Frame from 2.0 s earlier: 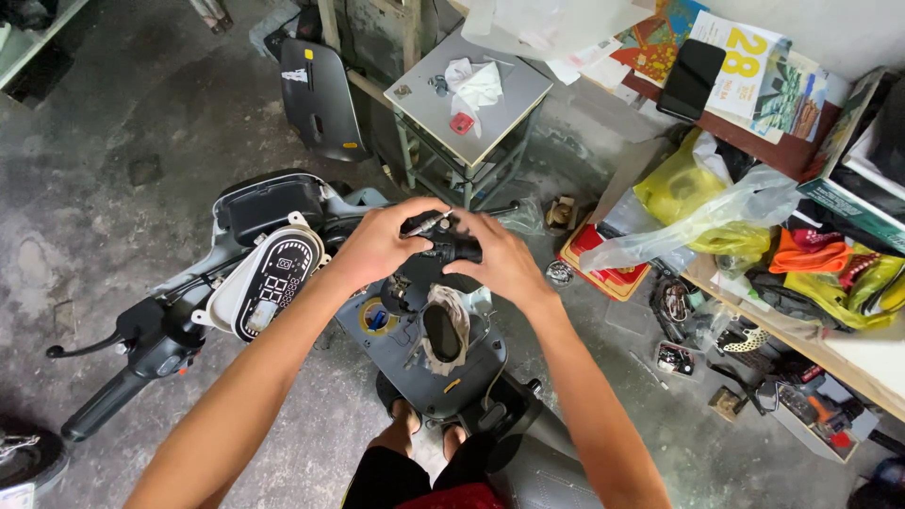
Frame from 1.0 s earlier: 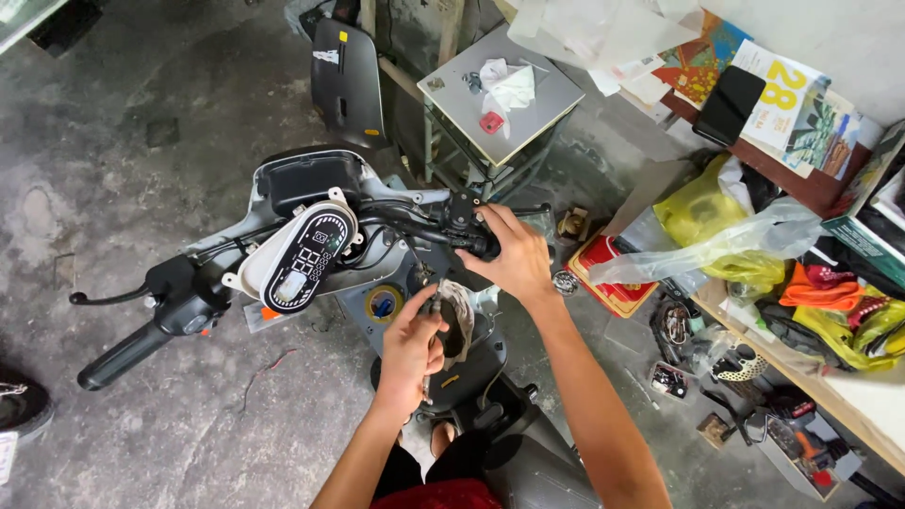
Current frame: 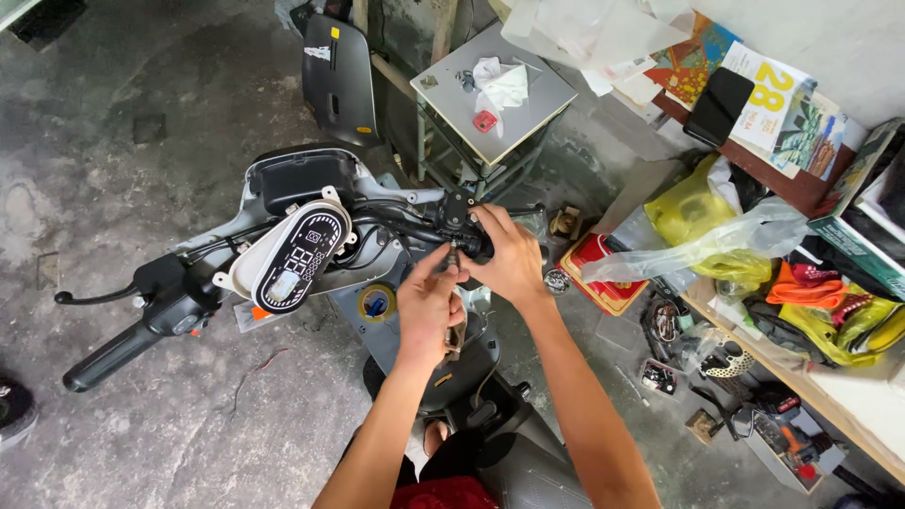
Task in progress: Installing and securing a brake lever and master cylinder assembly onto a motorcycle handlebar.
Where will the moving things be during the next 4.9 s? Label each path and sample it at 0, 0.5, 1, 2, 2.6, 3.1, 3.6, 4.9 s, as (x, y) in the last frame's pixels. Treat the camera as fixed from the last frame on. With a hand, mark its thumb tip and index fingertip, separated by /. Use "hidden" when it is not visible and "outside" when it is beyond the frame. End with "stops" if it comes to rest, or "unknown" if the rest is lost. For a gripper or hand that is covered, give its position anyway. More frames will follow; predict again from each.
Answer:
left hand: (453, 270)/(452, 248) (451, 267)/(457, 276) (449, 273)/(462, 273) (454, 277)/(457, 284) (457, 278)/(455, 287) (460, 285)/(451, 292) (465, 290)/(451, 293) (449, 280)/(470, 272)

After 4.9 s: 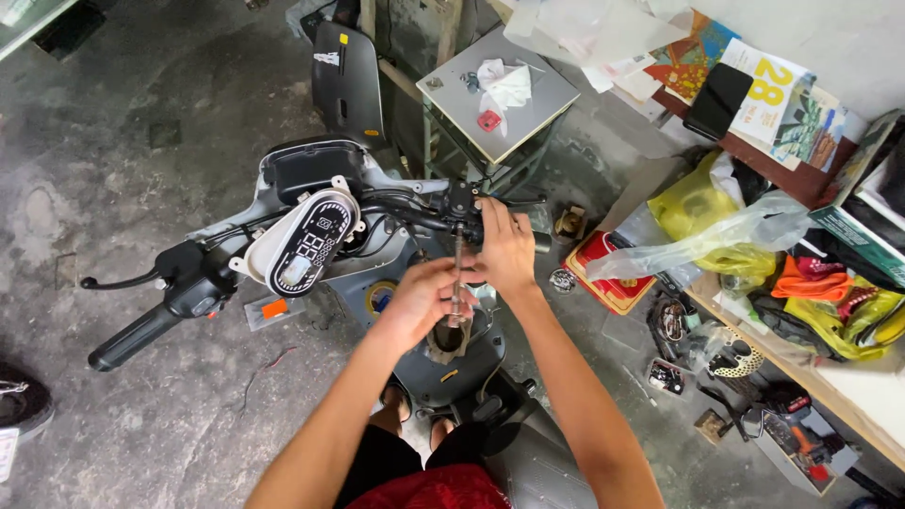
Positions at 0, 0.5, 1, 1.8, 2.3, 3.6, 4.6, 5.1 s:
metal T-handle socket wrench: (458, 283) (455, 282) (456, 279) (449, 283) (449, 280) (466, 287) (409, 368) (370, 390)
left hand: (457, 271)/(477, 264) (449, 270)/(472, 269) (460, 266)/(468, 272) (439, 287)/(465, 260) (425, 290)/(461, 265) (468, 323)/(456, 286) (411, 385)/(407, 356) (374, 402)/(370, 373)
right hand: (472, 247)/(482, 199) (467, 239)/(479, 196) (470, 239)/(478, 196) (435, 238)/(478, 200) (438, 234)/(481, 199) (487, 227)/(498, 194) (477, 227)/(494, 183) (454, 224)/(467, 186)

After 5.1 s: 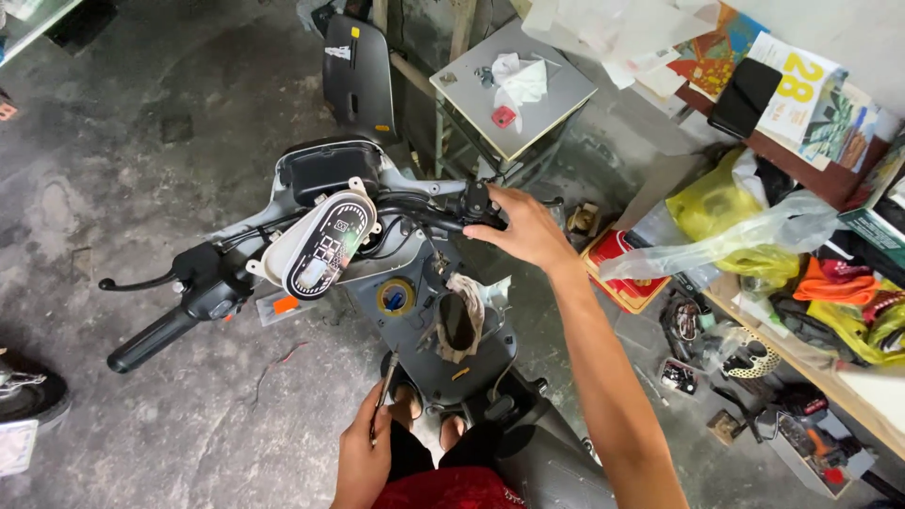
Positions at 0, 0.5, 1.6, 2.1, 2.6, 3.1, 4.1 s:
metal T-handle socket wrench: (382, 399) (389, 309) (460, 161) (461, 160) (463, 162) (464, 161) (472, 152)
left hand: (386, 411)/(382, 381) (405, 341)/(415, 301) (474, 206)/(463, 184) (479, 207)/(462, 182) (478, 207)/(466, 180) (485, 209)/(470, 177) (487, 202)/(479, 180)
right hand: (466, 233)/(479, 193) (523, 255)/(526, 221) (516, 245)/(531, 221) (563, 225)/(555, 239) (558, 233)/(545, 240) (512, 249)/(534, 212) (501, 250)/(511, 213)

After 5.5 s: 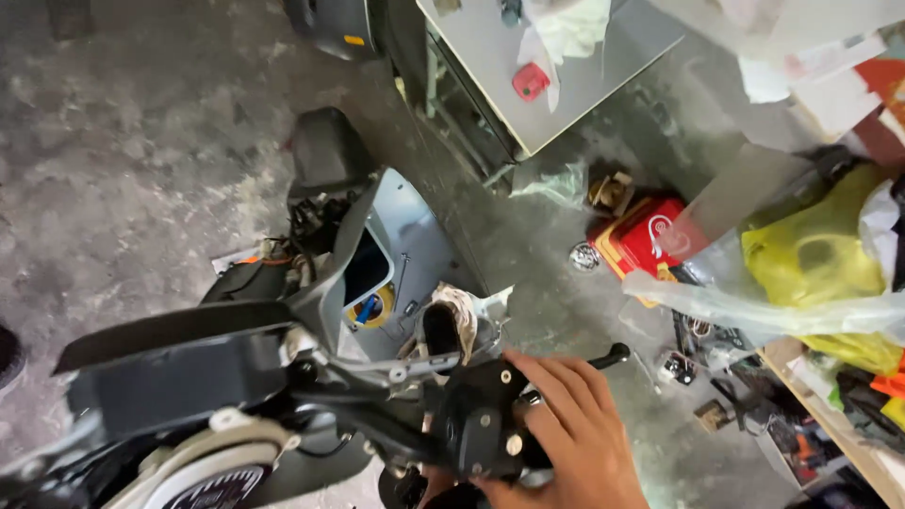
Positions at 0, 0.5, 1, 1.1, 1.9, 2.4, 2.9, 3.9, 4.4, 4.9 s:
metal T-handle socket wrench: hidden hidden outside outside outside outside outside (440, 482) (437, 502) (438, 492)
black brake lever and master cylinder assembly: (484, 417) (484, 437) (484, 418) (481, 409) (471, 397) (471, 391) stops
right hand: (486, 466)/(526, 418) (514, 445)/(527, 433) (483, 471)/(525, 434) (480, 457)/(519, 430) (473, 440)/(516, 425) (476, 436)/(517, 422) stops

